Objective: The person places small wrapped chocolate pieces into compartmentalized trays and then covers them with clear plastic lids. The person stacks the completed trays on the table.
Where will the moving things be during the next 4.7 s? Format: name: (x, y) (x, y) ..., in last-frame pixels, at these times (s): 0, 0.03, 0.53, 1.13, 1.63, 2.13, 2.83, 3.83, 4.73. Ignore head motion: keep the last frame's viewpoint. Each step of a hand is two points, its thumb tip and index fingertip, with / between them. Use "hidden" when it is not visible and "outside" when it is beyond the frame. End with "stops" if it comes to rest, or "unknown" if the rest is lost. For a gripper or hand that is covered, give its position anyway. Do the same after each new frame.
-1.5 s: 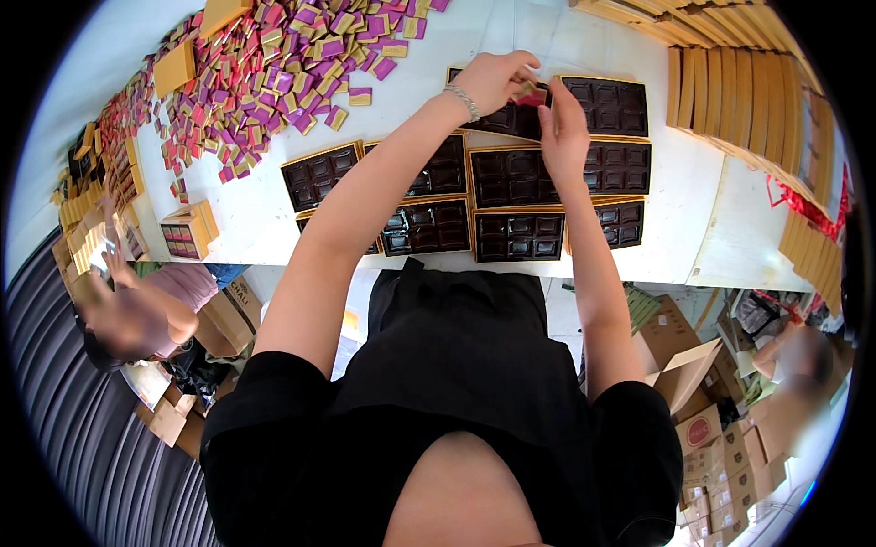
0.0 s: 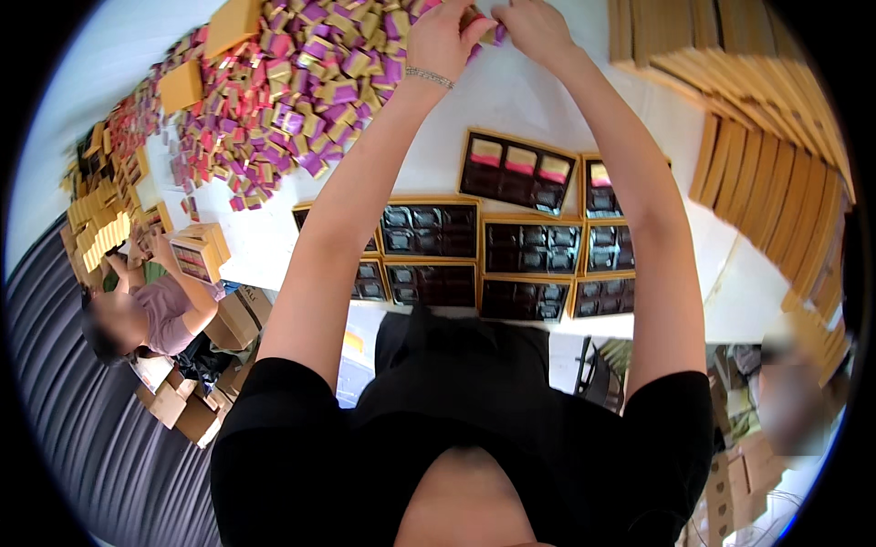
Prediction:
pink and gold wrapped chocolate: (474, 19) (497, 33) hidden hidden hidden hidden (627, 176) stops
pink and gold wrapped chocolate: hidden hidden hidden hidden outside (468, 50) (446, 98) hidden (431, 219)
pink and gold wrapped chocolate: hidden hidden hidden hidden outside (492, 7) (516, 109) (450, 224) (457, 222)
left hand: (493, 30)/(475, 13) (509, 43)/(492, 24) (639, 185)/(638, 161) (613, 214)/(629, 173) (487, 68)/(481, 41) (461, 67)/(465, 40) (434, 94)/(434, 83) (448, 250)/(442, 212) (428, 63)/(416, 44)
right hand: (514, 42)/(501, 14) (521, 40)/(511, 16) (664, 171)/(667, 170) (622, 196)/(650, 166) (540, 23)/outside (505, 18)/outside (523, 100)/(522, 90) (462, 204)/(452, 184) (480, 56)/(474, 43)

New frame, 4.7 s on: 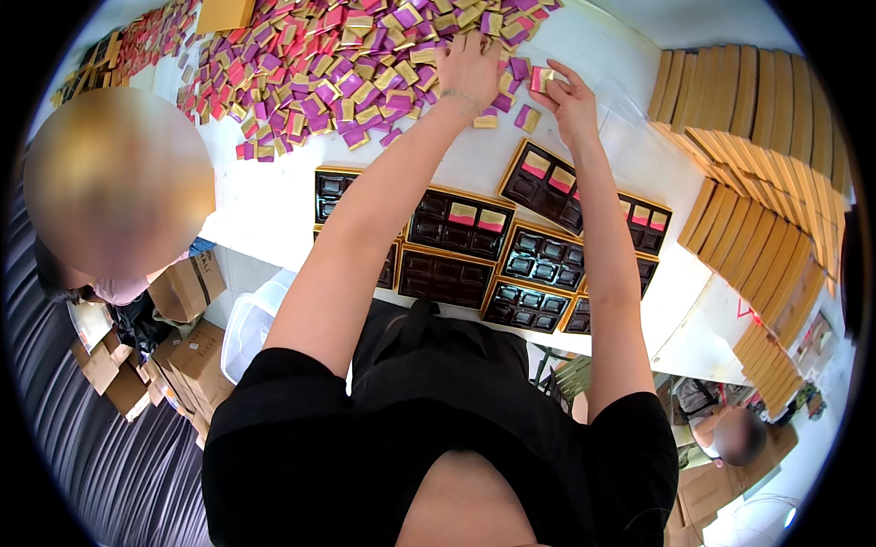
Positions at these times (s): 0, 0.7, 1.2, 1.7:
pink and gold wrapped chocolate: (543, 81) (421, 200) (428, 204) (428, 204)
left hand: (498, 69)/(494, 49) (391, 204)/(390, 181) (404, 225)/(399, 181) (406, 229)/(398, 182)
right hand: (547, 80)/(543, 67) (424, 203)/(418, 189) (435, 247)/(439, 209) (435, 252)/(434, 205)

